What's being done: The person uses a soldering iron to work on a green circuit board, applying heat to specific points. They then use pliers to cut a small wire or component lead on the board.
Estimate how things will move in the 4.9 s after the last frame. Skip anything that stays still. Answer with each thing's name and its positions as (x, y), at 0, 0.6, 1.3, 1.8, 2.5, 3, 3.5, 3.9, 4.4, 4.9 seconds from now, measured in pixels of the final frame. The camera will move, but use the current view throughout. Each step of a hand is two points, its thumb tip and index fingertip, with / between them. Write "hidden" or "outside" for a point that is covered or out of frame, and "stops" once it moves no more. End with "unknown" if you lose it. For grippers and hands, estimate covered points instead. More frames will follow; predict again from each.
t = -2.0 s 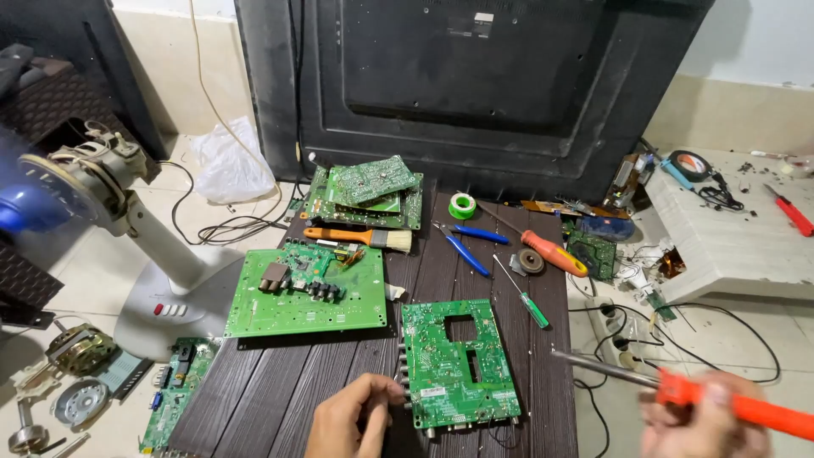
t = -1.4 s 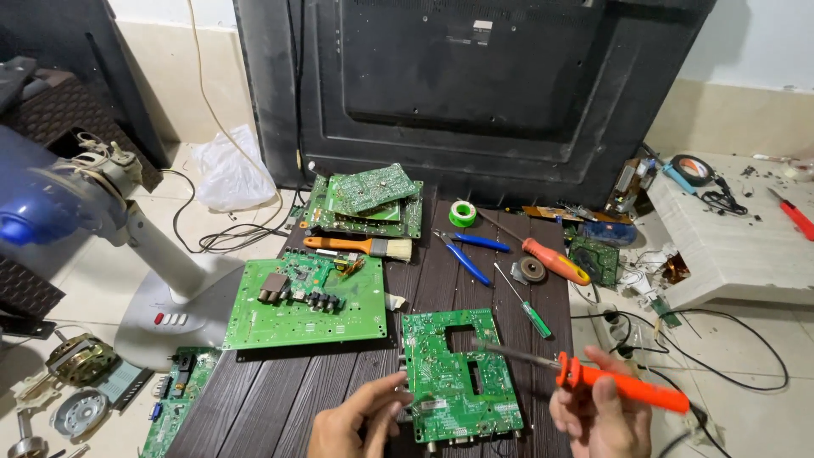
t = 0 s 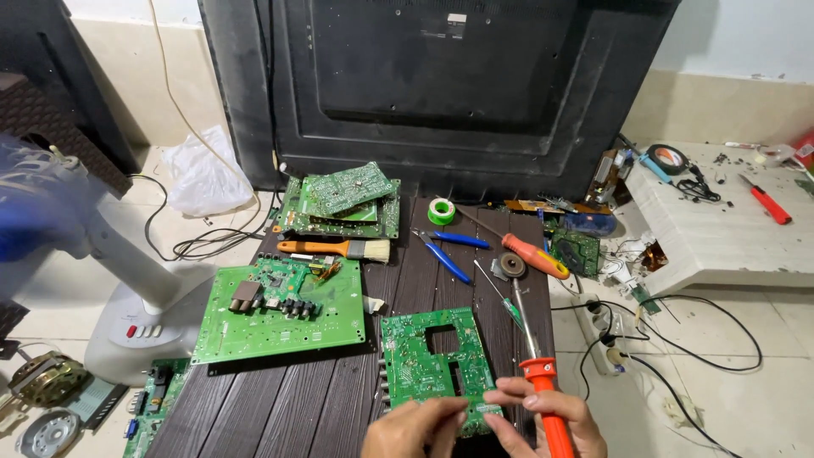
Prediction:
orange-red soldering iron: (542, 377) (590, 389) (579, 405) (569, 399) (575, 397) (583, 404) (582, 405) (582, 404) (628, 438) (659, 422)
left hand: (463, 414)/(465, 403) (457, 416)/(453, 409) (434, 407)/(448, 390) (436, 391)/(450, 385) (442, 366)/(440, 372) (435, 371)/(439, 375) (458, 376)/(454, 376) (462, 374)/(452, 371) (462, 382)/(468, 364) (461, 386)/(462, 364)
right hand: (495, 423)/(523, 403) (603, 425)/(604, 393) (616, 420)/(592, 408) (601, 401)/(574, 402) (597, 415)/(582, 404) (610, 415)/(595, 413) (611, 418)/(595, 415) (606, 421)/(592, 412) outside/(652, 455) outside

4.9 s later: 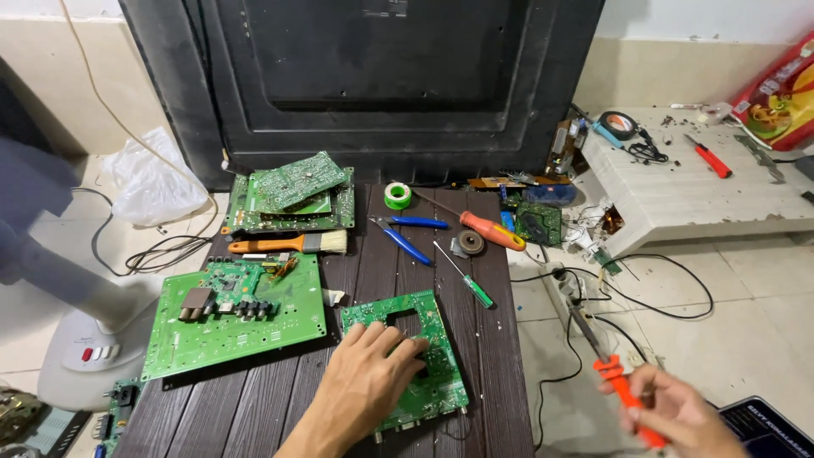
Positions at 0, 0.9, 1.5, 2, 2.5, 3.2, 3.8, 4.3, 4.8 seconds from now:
green circuit board with two cutouts: (402, 358) (384, 375) stops
left hand: (420, 364)/(420, 343) (390, 377)/(398, 379) (390, 371)/(397, 373) (400, 366)/(391, 373) (399, 366)/(388, 375) (408, 416)/(403, 364) stops
right hand: (634, 413)/(640, 407) (521, 391)/(519, 382) (446, 398)/(447, 380) (421, 387)/(410, 359) (412, 371)/(408, 363) (416, 372)/(413, 364) (420, 368)/(416, 362) (424, 352)/(422, 345) (419, 354)/(420, 355)

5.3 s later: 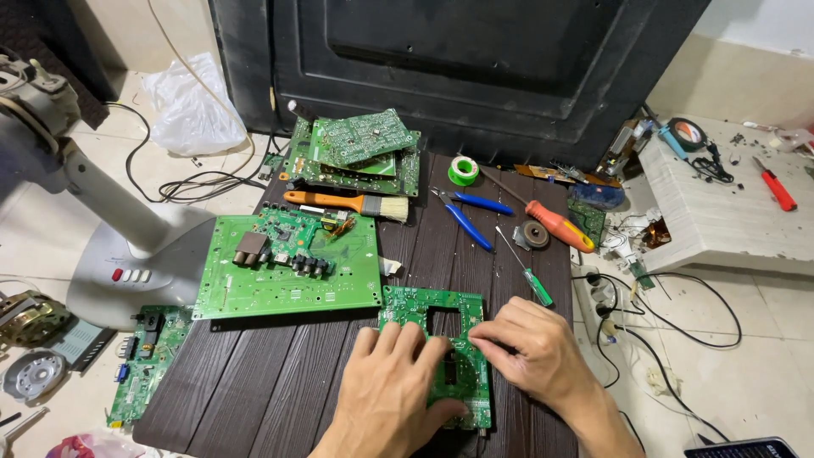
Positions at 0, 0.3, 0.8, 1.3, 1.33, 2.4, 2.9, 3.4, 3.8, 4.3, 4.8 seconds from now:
left hand: (461, 412)/(438, 350) (464, 412)/(421, 325) (453, 413)/(393, 335) (433, 410)/(382, 336) (434, 410)/(383, 337) (441, 409)/(385, 340) stops
right hand: (469, 341)/(471, 333) (460, 341)/(465, 338) (456, 348)/(459, 342) (452, 362)/(453, 353) (455, 362)/(457, 355) (496, 356)/(497, 361) (495, 366)/(492, 361) (492, 368)/(492, 365) (494, 367)/(492, 368) (489, 369)/(491, 367) (477, 372)/(477, 370)

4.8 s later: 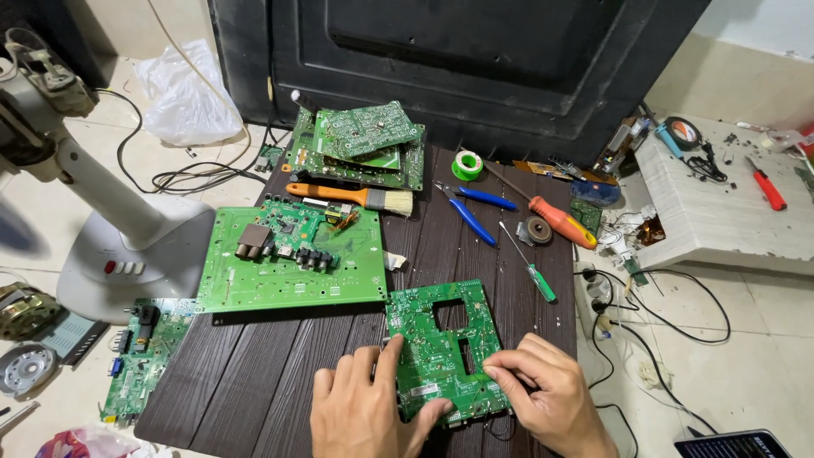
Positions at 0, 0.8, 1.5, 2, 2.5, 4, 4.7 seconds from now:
left hand: (449, 404)/(394, 335) (448, 404)/(395, 336) (448, 404)/(395, 337) (459, 390)/(407, 332) (456, 350)/(448, 355) (449, 334)/(444, 338) (453, 335)/(441, 340)
right hand: (486, 368)/(486, 366) (469, 362)/(467, 365) (446, 347)/(449, 347) (532, 342)/(532, 334) (584, 378)/(582, 371) (482, 352)/(474, 336) (476, 355)/(469, 336)

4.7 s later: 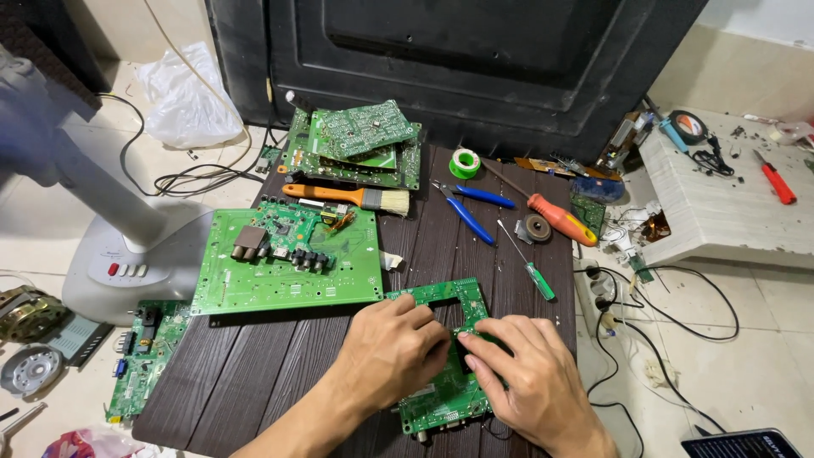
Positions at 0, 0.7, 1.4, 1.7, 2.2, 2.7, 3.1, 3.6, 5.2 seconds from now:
left hand: (446, 336)/(435, 342) (445, 340)/(431, 345) (436, 349)/(422, 353) (435, 347)/(433, 338) (438, 352)/(432, 343) (447, 361)/(450, 345) (450, 359)/(445, 341) (458, 359)/(461, 337) (437, 322)/(457, 342)
right hand: (469, 357)/(462, 338) (455, 337)/(457, 334) (452, 337)/(455, 337) (451, 337)/(455, 334) (454, 345)/(453, 332) (489, 350)/(493, 339) (564, 368)/(566, 360) (619, 393)/(612, 395) (680, 406)/(635, 428)

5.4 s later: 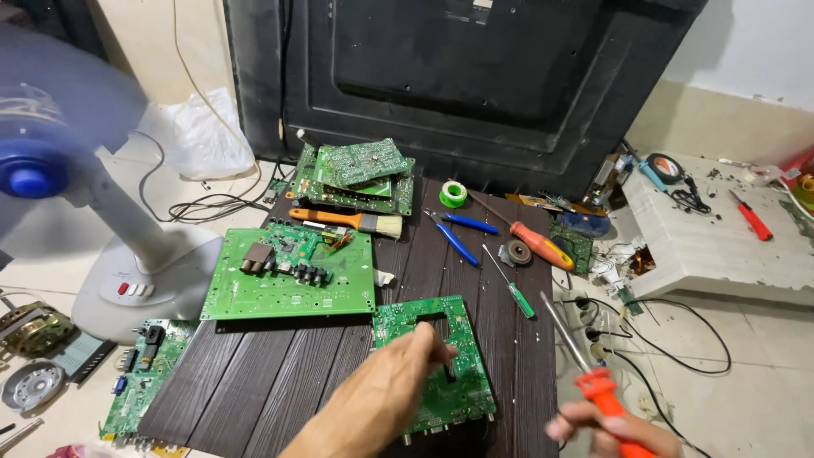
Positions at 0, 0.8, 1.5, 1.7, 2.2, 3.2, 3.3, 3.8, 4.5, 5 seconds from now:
orange-red soldering iron: (599, 388) (528, 362) (568, 373) (563, 381) (567, 384) (542, 381) (541, 381) (539, 381) (538, 384) (532, 381)
left hand: (427, 320)/(459, 357) (457, 400)/(451, 399) (437, 348)/(429, 347) (435, 347)/(424, 347) (423, 367)/(429, 369) (431, 339)/(416, 353) (432, 340)/(416, 353) (429, 339)/(415, 354) (426, 340)/(415, 354) (416, 340)/(412, 352)
right hand: (599, 433)/(589, 423) (483, 410)/(526, 394) (599, 392)/(581, 391) (600, 386)/(577, 387) (611, 394)/(585, 392) (569, 393)/(551, 385) (567, 393)/(549, 385) stops

